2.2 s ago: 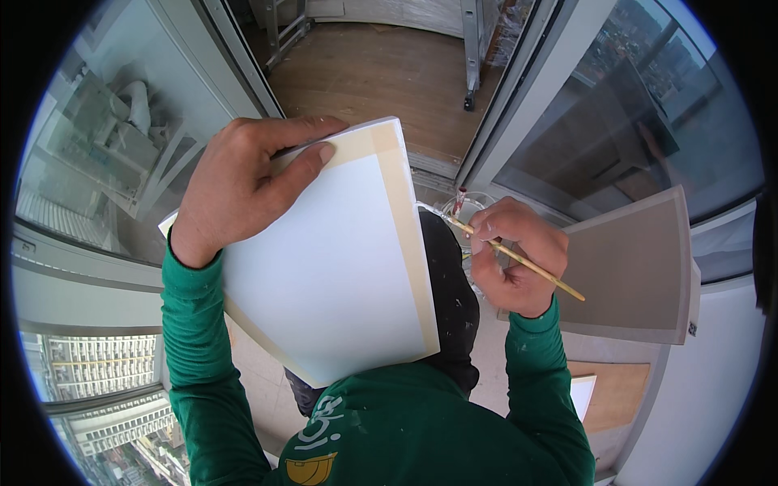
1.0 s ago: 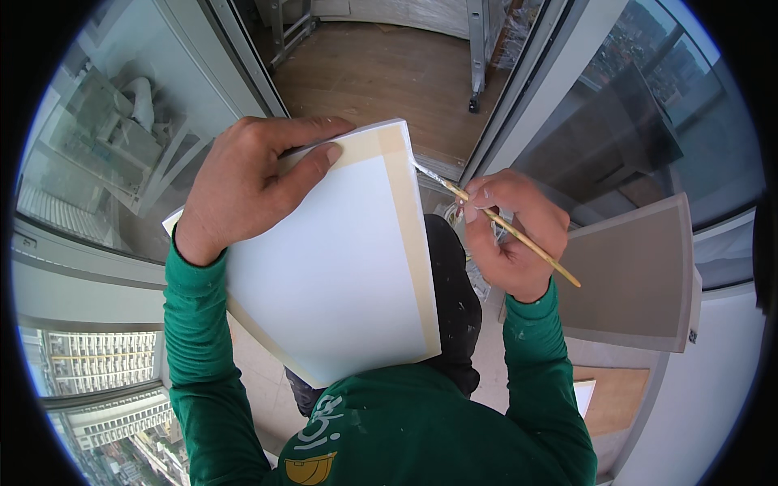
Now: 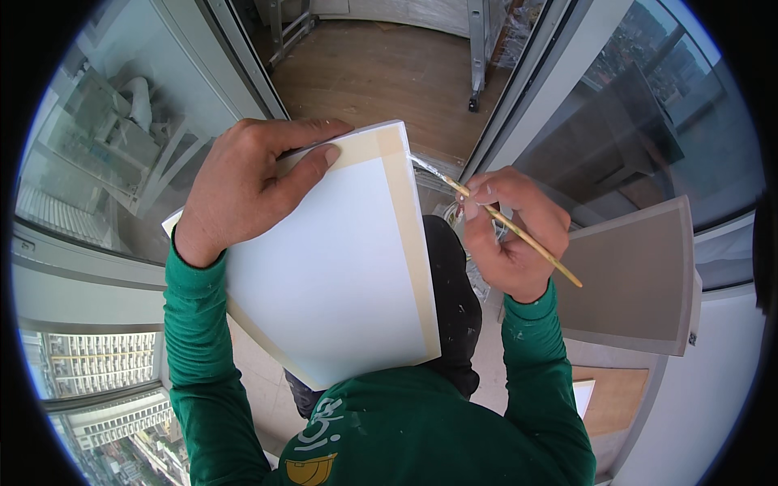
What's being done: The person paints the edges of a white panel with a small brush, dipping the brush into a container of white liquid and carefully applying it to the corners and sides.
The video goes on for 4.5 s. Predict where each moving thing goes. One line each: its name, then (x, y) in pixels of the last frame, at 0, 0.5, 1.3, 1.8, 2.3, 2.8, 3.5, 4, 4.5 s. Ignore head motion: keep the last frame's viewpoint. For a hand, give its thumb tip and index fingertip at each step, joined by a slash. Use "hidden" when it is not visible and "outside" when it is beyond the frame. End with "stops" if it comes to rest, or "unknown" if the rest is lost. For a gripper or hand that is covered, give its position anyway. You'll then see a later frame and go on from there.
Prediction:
white panel with masking tape border: (323, 253) (325, 247) (330, 246) (338, 254) (340, 259) (339, 260) (348, 264) stops
small wooden-handled paintbrush: (496, 215) (492, 208) (493, 212) (492, 248) (467, 206) (456, 202) (499, 260) (501, 294) (488, 318)
left hand: (323, 151)/(336, 133) (324, 149)/(337, 133) (322, 144)/(334, 129) (334, 138)/(339, 131) (343, 141)/(345, 137) (340, 142)/(342, 140) (348, 147)/(340, 141) (348, 148)/(328, 144) (339, 143)/(309, 141)
right hand: (472, 205)/(479, 193) (469, 199)/(476, 185) (484, 214)/(487, 201) (476, 246)/(479, 236) (449, 206)/(451, 199) (441, 199)/(441, 194) (479, 257)/(484, 238) (477, 294)/(490, 272) (466, 319)/(479, 299)

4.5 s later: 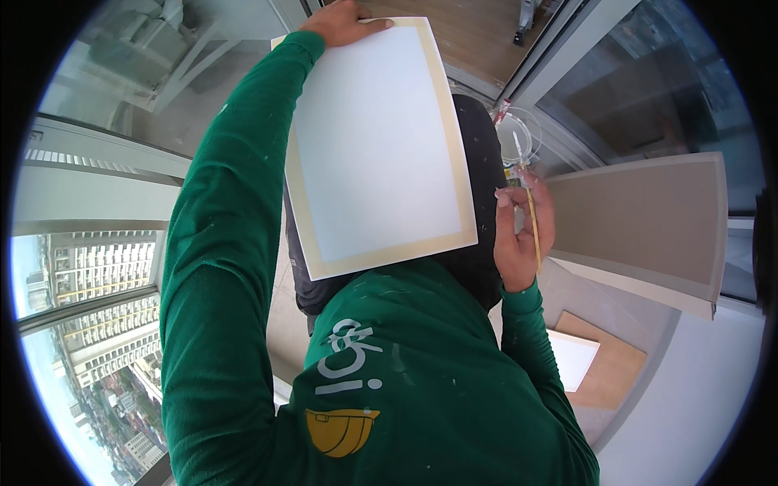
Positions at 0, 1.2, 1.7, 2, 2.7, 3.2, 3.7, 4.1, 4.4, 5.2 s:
white panel with masking tape border: (374, 143) (375, 93) (394, 117) (408, 115) (404, 117) (405, 103) (404, 98) stops
small wooden-handled paintbrush: (530, 199) (536, 199) (538, 195) (541, 178) (543, 164) (535, 164) (502, 149) (508, 158) (512, 164) (524, 185)
left hand: (388, 21)/(355, 22) (264, 72)/(265, 88) (271, 113)/(278, 125) (279, 121)/(265, 122) (474, 127)/(477, 122) (501, 112)/(505, 108) (488, 107)/(493, 103) (488, 105)/(493, 102) (487, 105)/(493, 101) (503, 99)/(505, 98)
right hand: (505, 199)/(523, 174) (517, 198)/(539, 180) (513, 192)/(543, 177) (510, 173)/(543, 163) (509, 156)/(545, 147) (529, 155)/(537, 147) (499, 149)/(500, 148) (488, 155)/(492, 155) (486, 155)/(491, 154) (519, 182)/(521, 179)

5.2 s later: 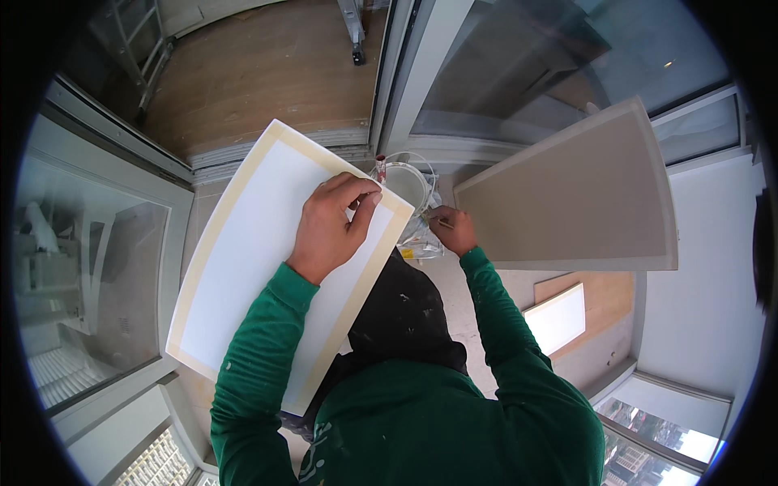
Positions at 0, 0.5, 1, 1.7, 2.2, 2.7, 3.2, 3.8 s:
white panel with masking tape border: (281, 262) (270, 274) (272, 274) (276, 273) (285, 273) stops
small wooden-handled paintbrush: (438, 220) (427, 224) (427, 219) (462, 237) (461, 246) (462, 242) (463, 237) (464, 235)
right hand: (431, 220)/(431, 215) (423, 227)/(418, 223) (424, 219)/(424, 211) (466, 235)/(463, 227) (454, 246)/(458, 235) (452, 240)/(457, 232) (454, 235)/(457, 225) (453, 232)/(457, 224)

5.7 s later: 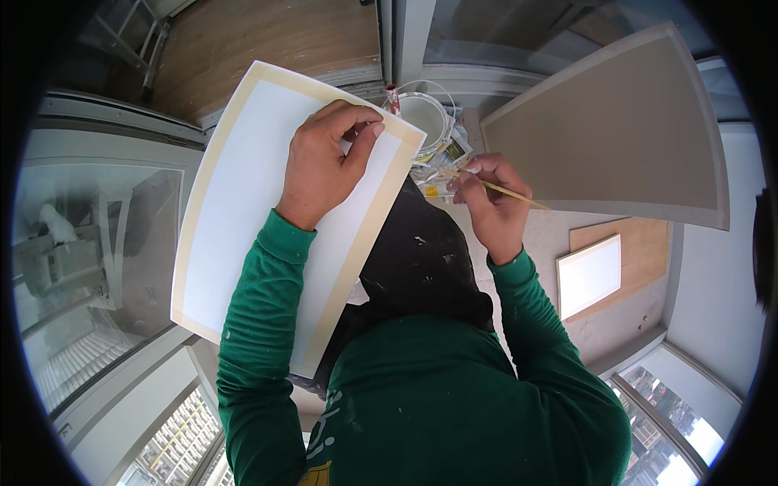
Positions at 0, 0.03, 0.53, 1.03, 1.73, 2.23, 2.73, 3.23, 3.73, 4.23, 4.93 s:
small wooden-handled paintbrush: (479, 181) (480, 180) (478, 180) (484, 187) (482, 182) (479, 181) (471, 204) (474, 194) (472, 196) (468, 210) (484, 159)
right hand: (463, 178)/(467, 167) (463, 177)/(468, 166) (461, 176)/(464, 166) (463, 182)/(468, 172) (464, 177)/(468, 167) (460, 176)/(465, 166) (452, 199)/(455, 191) (455, 189)/(460, 178) (452, 191)/(457, 183) (447, 204)/(452, 194) (463, 154)/(468, 146)

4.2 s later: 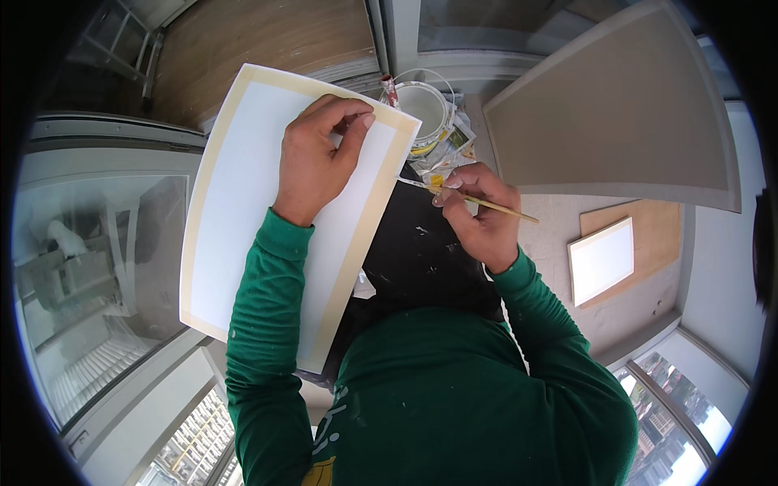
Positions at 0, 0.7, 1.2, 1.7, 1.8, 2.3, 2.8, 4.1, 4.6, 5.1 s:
white panel with masking tape border: (283, 214) (285, 212) (291, 217) (288, 221) (287, 222) (288, 221) (276, 219) (248, 244) (265, 240) (267, 251)
small wooden-handled paintbrush: (468, 198) (482, 145) (492, 140) (436, 142) (433, 138) (454, 91) (413, 113) (423, 113) (447, 141) (453, 144)
left hand: (367, 118)/(365, 110) (366, 119)/(365, 112) (361, 117)/(360, 110) (349, 117)/(347, 109) (348, 118)/(345, 110) (352, 117)/(347, 110) (345, 128)/(343, 121) (313, 149)/(312, 143) (333, 124)/(331, 118) (324, 127)/(323, 124)
right hand: (447, 193)/(451, 183) (461, 140)/(465, 132) (466, 123)/(464, 109) (393, 192)/(422, 111) (389, 189)/(418, 108) (416, 116)/(437, 71) (415, 115)/(414, 110) (420, 119)/(423, 113) (444, 141)/(449, 138) (447, 142)/(449, 137)

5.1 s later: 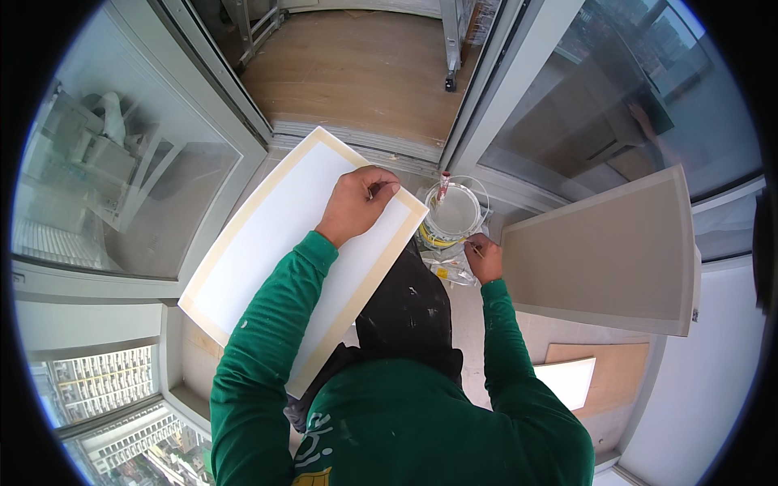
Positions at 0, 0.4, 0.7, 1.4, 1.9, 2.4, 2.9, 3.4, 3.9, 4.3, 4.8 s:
white panel with masking tape border: (299, 255) (299, 263) (307, 258) (319, 247) stops
small wooden-handled paintbrush: (470, 247) (466, 243) (468, 242) (489, 253) (459, 290) (450, 299) (455, 292) (458, 284) (457, 286) (452, 294) (462, 283)
left hand: (394, 187)/(393, 185) (390, 184)/(387, 180) (401, 178)/(398, 175) (406, 179)/(407, 177) stops
right hand: (466, 243)/(469, 240) (465, 242)/(469, 239) (465, 240)/(467, 236) (490, 253)/(490, 247) (451, 293)/(456, 283) (441, 299)/(443, 291) (444, 291)/(447, 282) (447, 284)/(451, 276) (445, 286)/(448, 277) (440, 291)/(440, 282) (451, 282)/(454, 273)

